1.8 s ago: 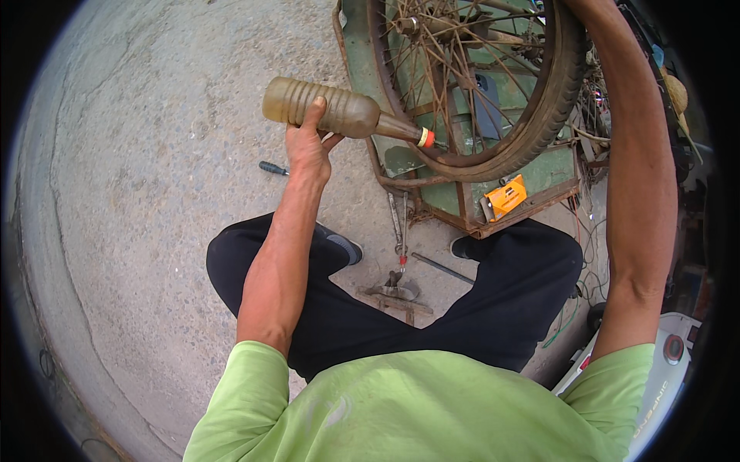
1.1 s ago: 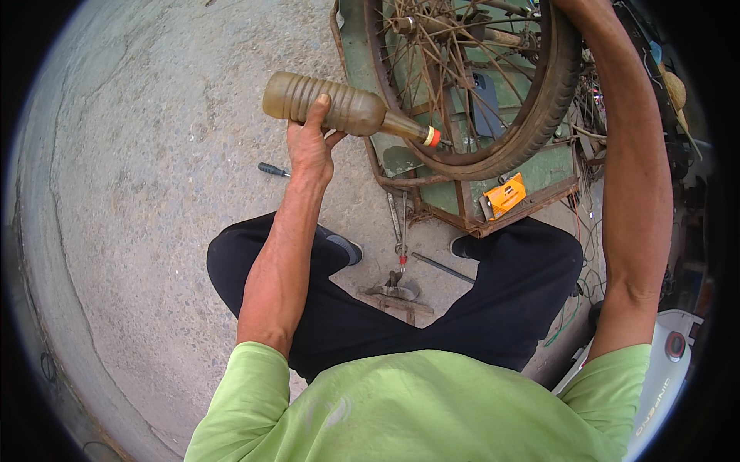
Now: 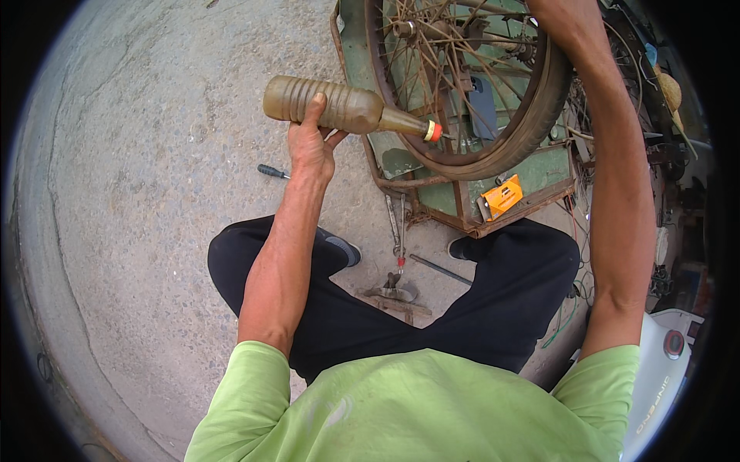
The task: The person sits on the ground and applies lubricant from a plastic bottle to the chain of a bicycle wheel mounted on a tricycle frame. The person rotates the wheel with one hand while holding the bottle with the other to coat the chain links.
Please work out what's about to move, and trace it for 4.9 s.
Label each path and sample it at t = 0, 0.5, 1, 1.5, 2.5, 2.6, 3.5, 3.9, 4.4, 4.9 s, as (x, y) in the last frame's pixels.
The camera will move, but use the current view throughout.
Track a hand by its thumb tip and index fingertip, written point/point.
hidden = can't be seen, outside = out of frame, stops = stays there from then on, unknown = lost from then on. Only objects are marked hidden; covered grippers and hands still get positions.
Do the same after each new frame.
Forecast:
right hand: outside outside outside outside outside outside (527, 38)/(578, 9) unknown

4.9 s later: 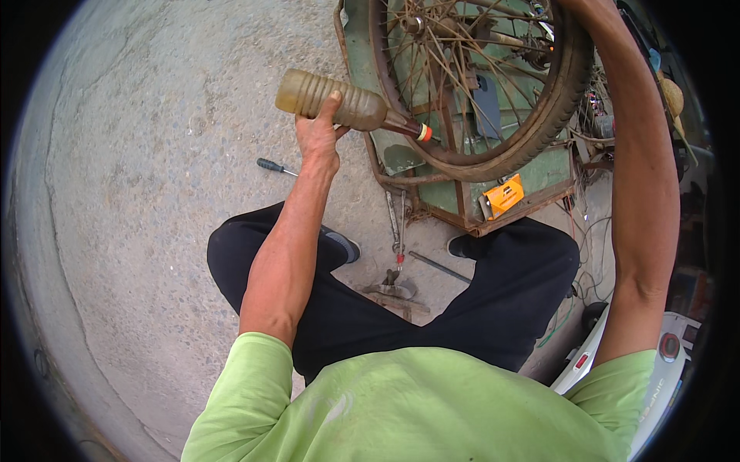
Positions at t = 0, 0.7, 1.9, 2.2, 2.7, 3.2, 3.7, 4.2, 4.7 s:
left hand: (338, 93)/(322, 92) (324, 96)/(318, 98) (332, 95)/(321, 93) (322, 97)/(321, 97) (331, 94)/(330, 95) (341, 92)/(327, 87) (328, 92)/(327, 93) (322, 93)/(325, 93) (331, 93)/(327, 90)

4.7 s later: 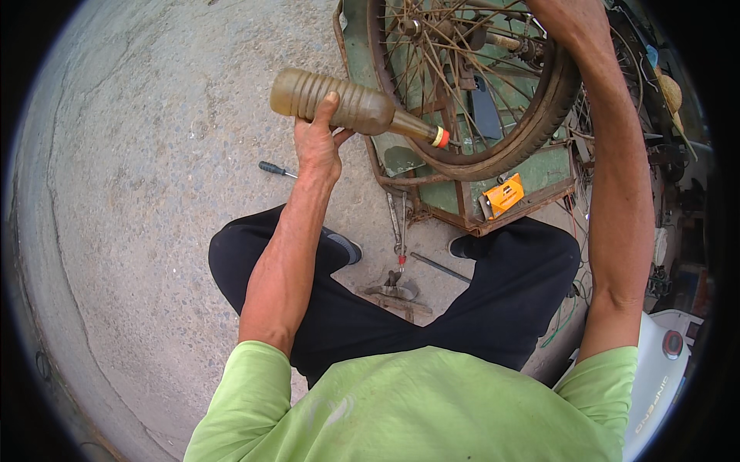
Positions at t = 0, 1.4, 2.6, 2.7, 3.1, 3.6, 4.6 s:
left hand: (332, 95)/(328, 92) (315, 104)/(308, 104) (337, 98)/(323, 97) (333, 99)/(323, 99) (321, 102)/(320, 104) (330, 101)/(325, 100) (324, 100)/(325, 102)

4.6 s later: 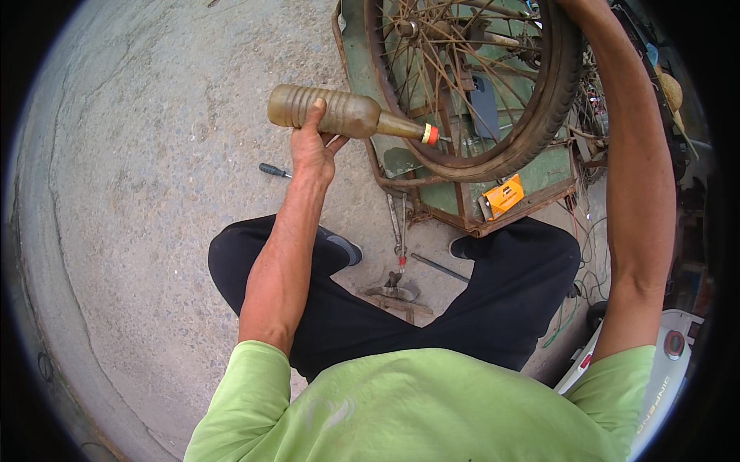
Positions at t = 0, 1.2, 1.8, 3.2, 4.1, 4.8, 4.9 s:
left hand: (320, 102)/(323, 104) (337, 96)/(330, 92) (322, 97)/(326, 97) (331, 95)/(327, 91) (340, 96)/(331, 92) (340, 97)/(329, 94) (334, 96)/(328, 96)
right hand: outside outside outside outside (531, 5)/outside (535, 18)/outside (534, 17)/outside

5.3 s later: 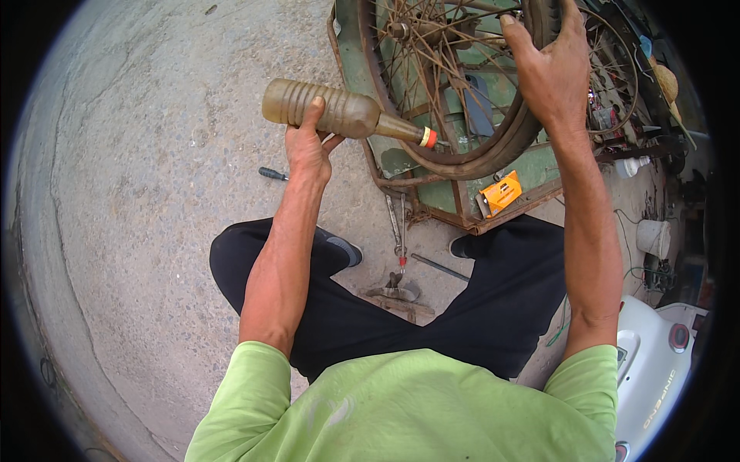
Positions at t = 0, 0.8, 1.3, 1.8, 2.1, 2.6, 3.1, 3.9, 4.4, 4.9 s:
right hand: (518, 24)/outside (519, 39)/(566, 5) (512, 50)/(567, 16) (534, 47)/(570, 15) outside outside stops

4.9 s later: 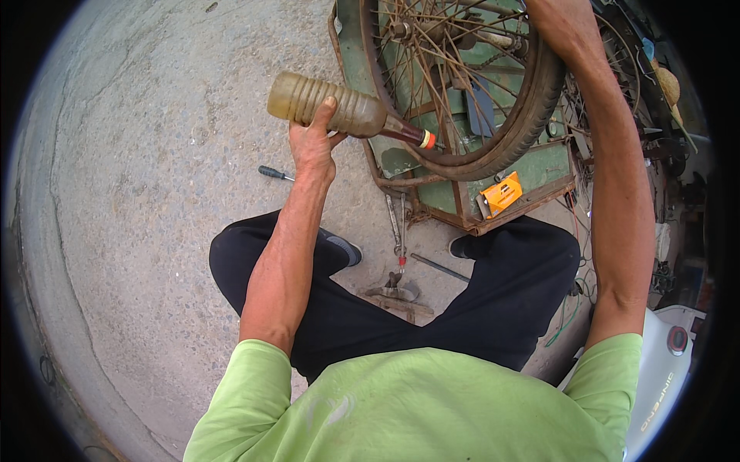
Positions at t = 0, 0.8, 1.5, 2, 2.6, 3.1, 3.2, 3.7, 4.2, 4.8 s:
plastic oil bottle with red cap: (346, 110) (323, 124) (330, 129) (336, 123) (338, 124) (338, 122) (338, 120) (335, 122) (327, 123) (344, 123)
rusty spoked tricycle wheel: (462, 50) (438, 35) (455, 26) (456, 24) (459, 23) (455, 24) (454, 23) (460, 25) (469, 44) (462, 40)
left hand: (331, 99)/(318, 96) (298, 110)/(309, 109) (293, 120)/(314, 124) (300, 115)/(319, 119) (300, 116)/(321, 119) (299, 116)/(320, 117) (298, 115)/(320, 116) (294, 114)/(314, 115) (291, 116)/(303, 118) (318, 112)/(323, 115)

